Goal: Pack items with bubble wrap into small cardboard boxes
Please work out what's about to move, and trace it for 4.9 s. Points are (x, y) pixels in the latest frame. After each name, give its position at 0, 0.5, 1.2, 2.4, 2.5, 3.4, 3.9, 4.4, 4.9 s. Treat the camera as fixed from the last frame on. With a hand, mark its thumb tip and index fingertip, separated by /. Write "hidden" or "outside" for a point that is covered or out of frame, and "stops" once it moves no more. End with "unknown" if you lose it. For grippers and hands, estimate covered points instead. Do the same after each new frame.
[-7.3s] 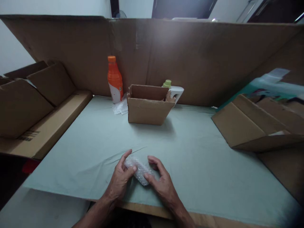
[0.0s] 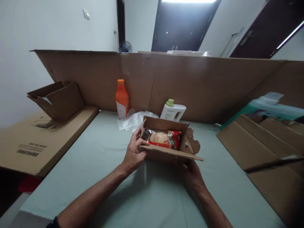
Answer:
small cardboard box with rice cracker bag: (166, 144) (162, 139) (160, 138) (157, 138) (157, 138) (157, 144) (157, 129) stops
long bubble wrap strip: (129, 123) (130, 121) (110, 144) (148, 194) (156, 196) (152, 188) (152, 188) (151, 189) (160, 210)
left hand: (145, 150)/(149, 148) (126, 129)/(125, 118) (102, 143)/(104, 147) (123, 182)/(127, 178) (119, 181)/(122, 173) (136, 161)/(134, 158) (140, 158)/(138, 143) (112, 185)/(111, 171) (125, 163)/(129, 156)
right hand: (175, 160)/(176, 154) (173, 159)/(174, 158) (171, 158)/(171, 154) (176, 201)/(167, 196) (195, 197)/(187, 192) (169, 157)/(170, 149) (175, 156)/(179, 144) (192, 193)/(192, 183) outside/(201, 224)

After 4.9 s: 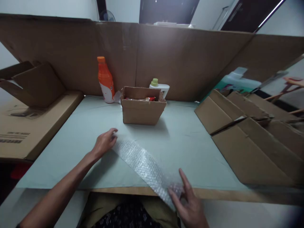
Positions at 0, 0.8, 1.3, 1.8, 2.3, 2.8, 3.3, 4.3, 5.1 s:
small cardboard box with rice cracker bag: (143, 107) (143, 107) (143, 107) (143, 107) (143, 107) (143, 107) (143, 107) (143, 126) (141, 120)
long bubble wrap strip: (145, 166) (139, 158) (137, 157) (140, 155) (142, 157) (142, 159) (148, 166) (166, 106) (153, 123)
left hand: (116, 138)/(118, 133) (129, 169)/(130, 156) (130, 181)/(131, 163) (132, 171)/(133, 159) (134, 167)/(136, 155) (135, 160)/(132, 148) (145, 171)/(148, 167) (125, 130)/(132, 132) (122, 131)/(115, 117)
right hand: (171, 189)/(174, 170) (148, 176)/(150, 159) (142, 180)/(137, 178) (142, 178)/(138, 172) (143, 173)/(140, 166) (147, 168)/(146, 162) (147, 170)/(146, 157) (172, 107)/(169, 103) (175, 123)/(175, 115)

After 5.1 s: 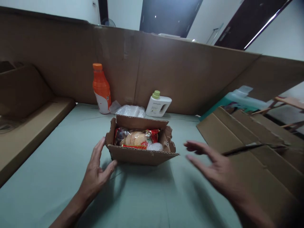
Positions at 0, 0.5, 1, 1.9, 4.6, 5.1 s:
small cardboard box with rice cracker bag: (140, 143) (111, 139) (136, 149) (210, 135) (208, 130) (208, 130)
small cardboard box with white and red bag: (23, 92) (23, 92) (23, 92) hidden (99, 178) (121, 158)
long bubble wrap strip: (155, 148) (137, 148) (158, 158) hidden hidden hidden
left hand: (115, 157)/(108, 138) (97, 166)/(89, 151) (110, 175)/(105, 155) (198, 143)/(190, 130) (38, 210)/(43, 202) (97, 176)/(97, 179)
right hand: (183, 152)/(182, 140) (149, 166)/(149, 145) unknown

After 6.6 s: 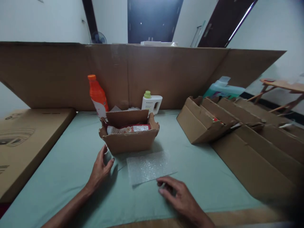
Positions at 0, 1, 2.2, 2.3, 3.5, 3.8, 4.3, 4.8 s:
small cardboard box with white and red bag: (131, 133) (133, 133) (155, 131) (156, 131) (153, 129) stops
long bubble wrap sheet: hidden hidden (121, 122) (120, 123) (104, 144) stops
small bubble wrap piece: hidden hidden (118, 114) (118, 114) (115, 122) (117, 121) (120, 118) (121, 113)
left hand: (112, 158)/(108, 146) (112, 149)/(105, 139) (122, 132)/(124, 129) (119, 131)/(121, 131) (111, 115)/(110, 117) (116, 120)/(114, 118) (123, 110)/(121, 112) (125, 119)/(129, 123)
right hand: (161, 187)/(156, 181) (147, 148)/(150, 137) (163, 143)/(167, 140) (163, 143)/(167, 141) (158, 144)/(162, 142) stops

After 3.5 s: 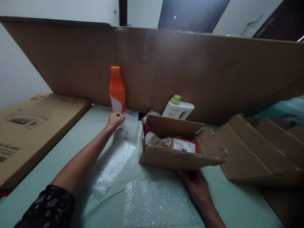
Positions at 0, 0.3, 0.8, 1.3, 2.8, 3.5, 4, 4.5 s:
small cardboard box with white and red bag: (176, 147) (176, 148) (176, 148) (175, 149) (157, 134) (157, 134) (157, 134) (157, 148)
long bubble wrap sheet: (112, 168) (112, 168) (112, 168) (112, 168) (96, 176) (140, 222) (138, 211) (138, 211)
small bubble wrap piece: (128, 125) (131, 125) (135, 121) (140, 118) hidden hidden hidden hidden
left hand: (126, 116)/(124, 118) (131, 124)/(128, 120) (140, 113)/(137, 115) (143, 127)/(145, 131) (91, 171)/(93, 161) (129, 205)/(136, 191) (132, 148)/(127, 133) (133, 168)/(133, 155)

